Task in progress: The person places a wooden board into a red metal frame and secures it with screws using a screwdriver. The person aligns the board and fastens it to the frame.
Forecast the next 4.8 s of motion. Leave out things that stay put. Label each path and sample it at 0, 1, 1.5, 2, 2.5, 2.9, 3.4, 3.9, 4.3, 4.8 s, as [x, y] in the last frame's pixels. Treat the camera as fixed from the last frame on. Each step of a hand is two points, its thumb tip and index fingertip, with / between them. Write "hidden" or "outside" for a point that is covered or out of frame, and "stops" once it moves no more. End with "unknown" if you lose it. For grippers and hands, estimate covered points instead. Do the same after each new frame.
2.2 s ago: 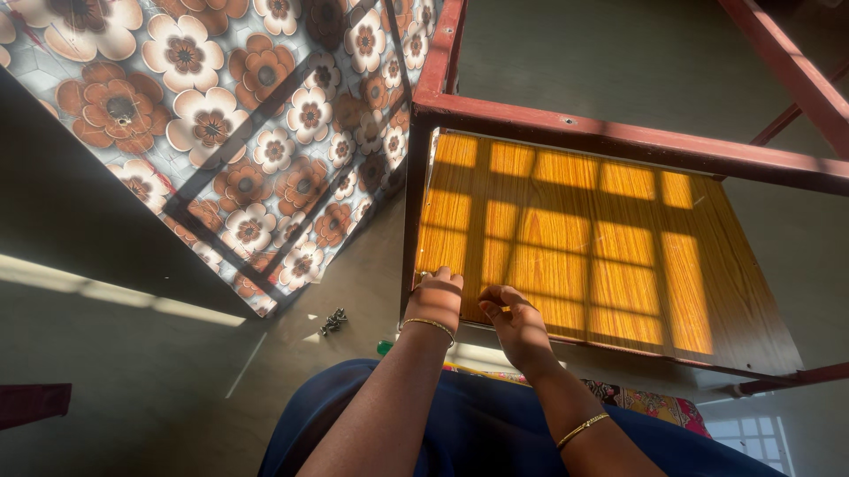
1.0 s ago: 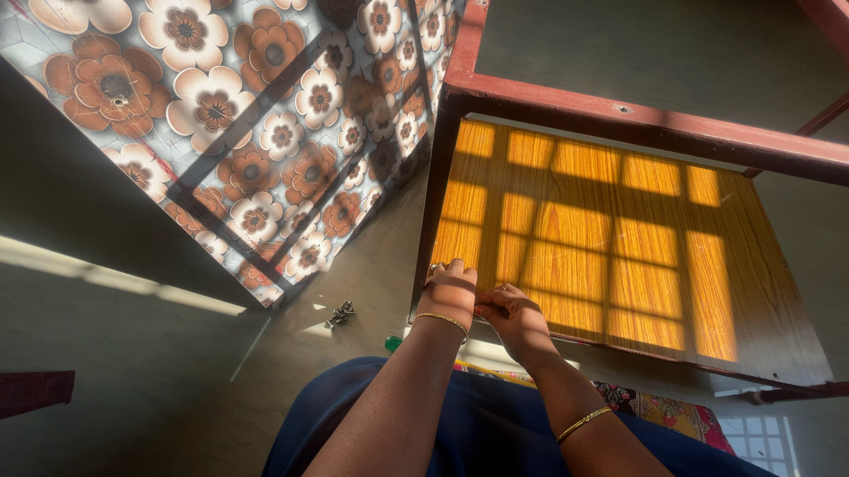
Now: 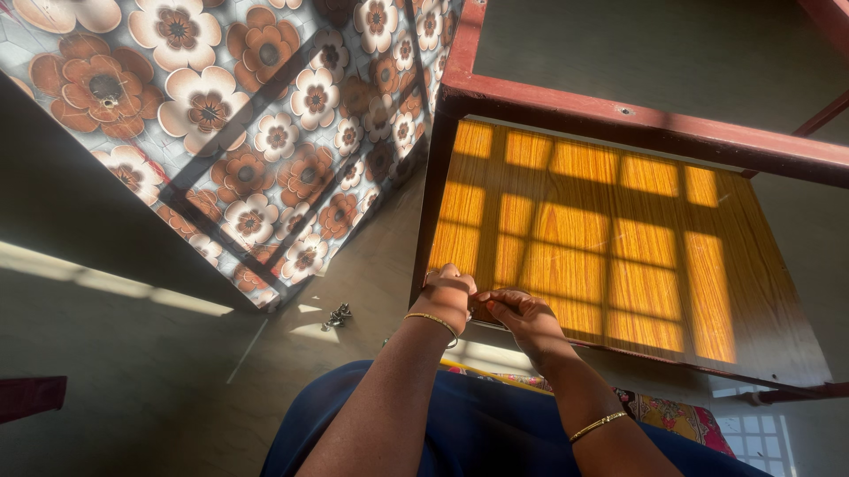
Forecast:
green-handled screwdriver with yellow shaft: hidden hidden hidden [462, 352] [586, 346] [712, 344] [614, 346] [591, 324] [639, 311] [634, 311]
small metal screw: [475, 295] hidden hidden hidden [495, 283] hidden hidden hidden hidden hidden
left hand: [458, 314]/[467, 295] [474, 298]/[458, 292] [458, 290]/[476, 273] [475, 283]/[501, 270] [497, 282]/[493, 248] [563, 377]/[566, 322] [537, 328]/[517, 320] [528, 307]/[518, 304] [477, 318]/[468, 290] [459, 326]/[454, 312]
right hand: [490, 304]/[479, 300] [448, 365]/[450, 366] [432, 367]/[435, 360] [470, 372]/[463, 350] [573, 347]/[566, 320] [668, 333]/[665, 303] [557, 342]/[557, 303] [543, 323]/[531, 305] [568, 304]/[554, 294] [564, 313]/[551, 305]

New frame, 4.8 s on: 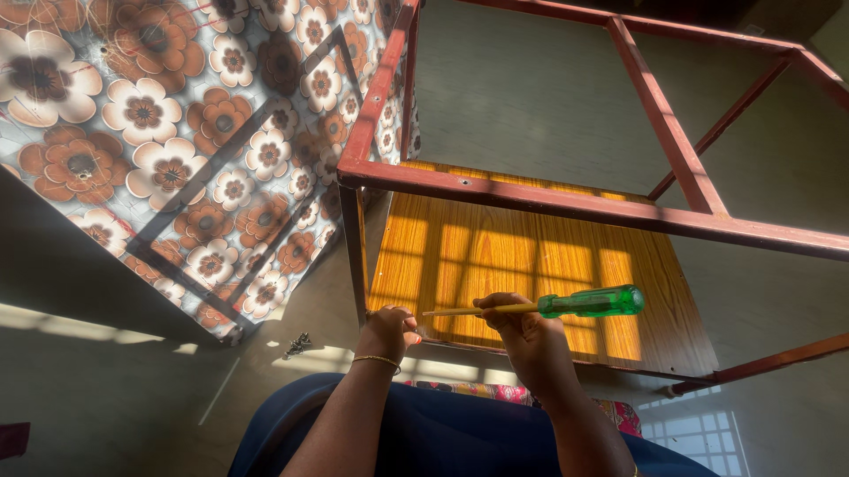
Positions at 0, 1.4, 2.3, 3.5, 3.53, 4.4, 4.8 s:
green-handled screwdriver with yellow shaft: [533, 307] [516, 307] [510, 307] [530, 300] [530, 300] [535, 298] [537, 299]
right hand: [488, 315]/[478, 310] [479, 322]/[470, 316] [472, 324]/[466, 312] [488, 315]/[482, 307] stops

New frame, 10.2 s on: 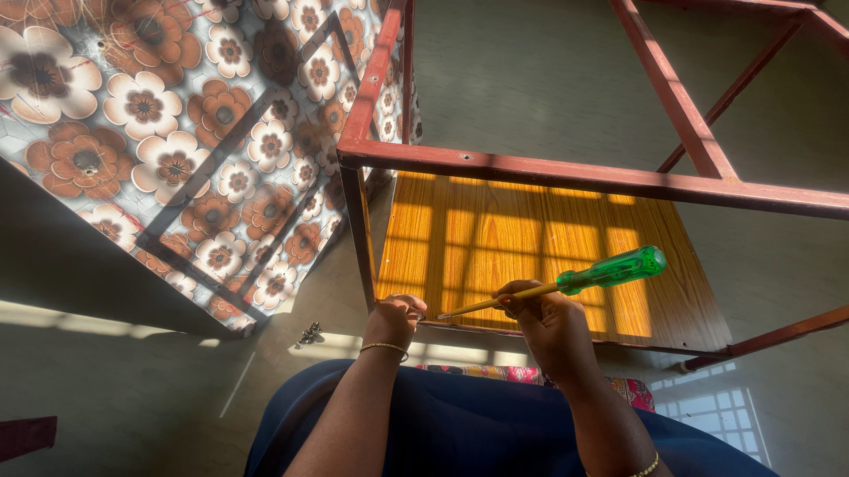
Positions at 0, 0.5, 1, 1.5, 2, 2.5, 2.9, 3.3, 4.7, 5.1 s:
green-handled screwdriver with yellow shaft: [553, 286] [551, 287] [552, 287] [553, 287] [552, 287] [557, 283] [554, 286] [553, 286] [527, 289] [522, 290]
right hand: [505, 302]/[501, 297] [504, 302]/[498, 296] [505, 301]/[498, 296] [505, 301]/[500, 295] [505, 302]/[498, 300] [508, 298]/[503, 296] [507, 301]/[500, 297] [506, 302]/[500, 298] [486, 307]/[479, 300] [485, 308]/[476, 302]

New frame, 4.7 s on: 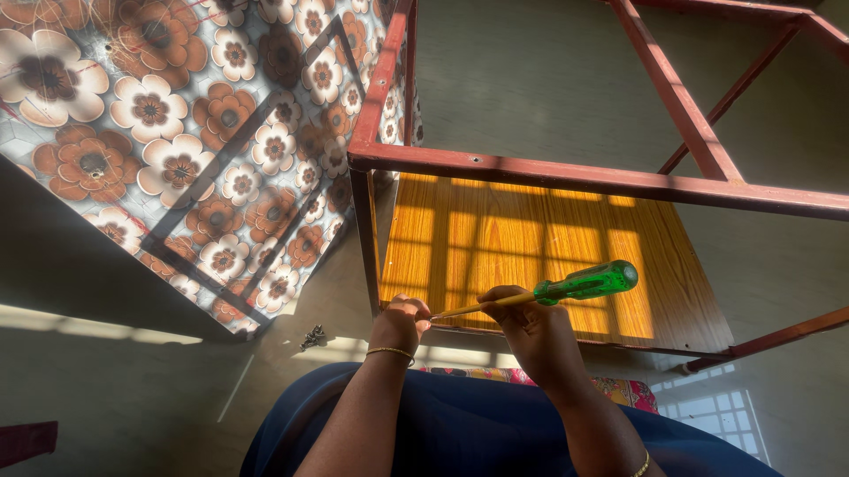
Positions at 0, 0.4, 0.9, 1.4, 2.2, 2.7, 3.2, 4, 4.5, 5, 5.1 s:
green-handled screwdriver with yellow shaft: [532, 295] [527, 296] [529, 294] [525, 296] [524, 289] [519, 289] [510, 285] [491, 273] [496, 280] [496, 272] [495, 270]
right hand: [490, 312]/[483, 305] [488, 314]/[480, 307] [490, 311]/[481, 303] [487, 314]/[479, 307] [481, 306]/[480, 298] [478, 308]/[477, 298] [469, 303]/[468, 294] [444, 298]/[472, 303] [462, 301]/[459, 275] [467, 295]/[470, 285] [463, 294]/[467, 284]

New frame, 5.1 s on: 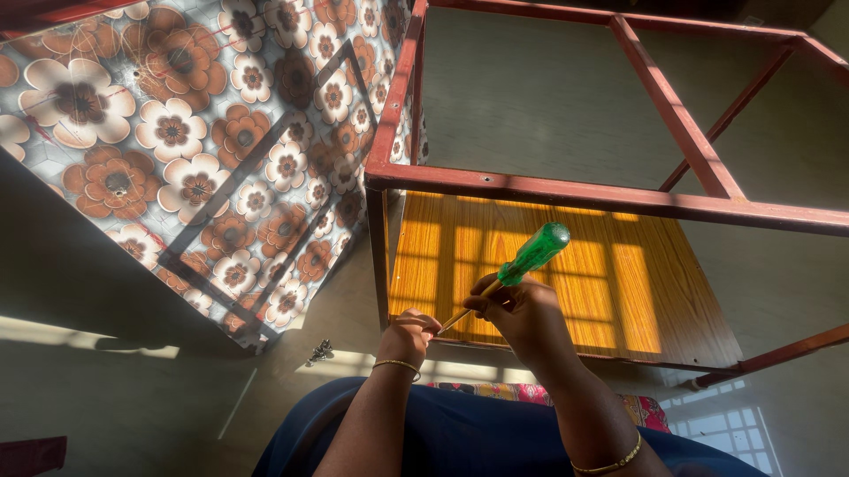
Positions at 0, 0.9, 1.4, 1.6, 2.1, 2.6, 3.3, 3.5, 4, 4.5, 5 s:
green-handled screwdriver with yellow shaft: [500, 282] [500, 287] [497, 290] [496, 291] [503, 292] [496, 293] [504, 288] [502, 291] [519, 288] [587, 299] [574, 327]
right hand: [470, 306]/[474, 297] [479, 312]/[472, 299] [474, 314]/[473, 302] [470, 313]/[475, 305] [479, 316]/[472, 298] [477, 316]/[471, 304] [473, 312]/[478, 300] [472, 314]/[475, 301] [484, 309]/[483, 303] [569, 295]/[564, 296] [581, 321]/[572, 321]

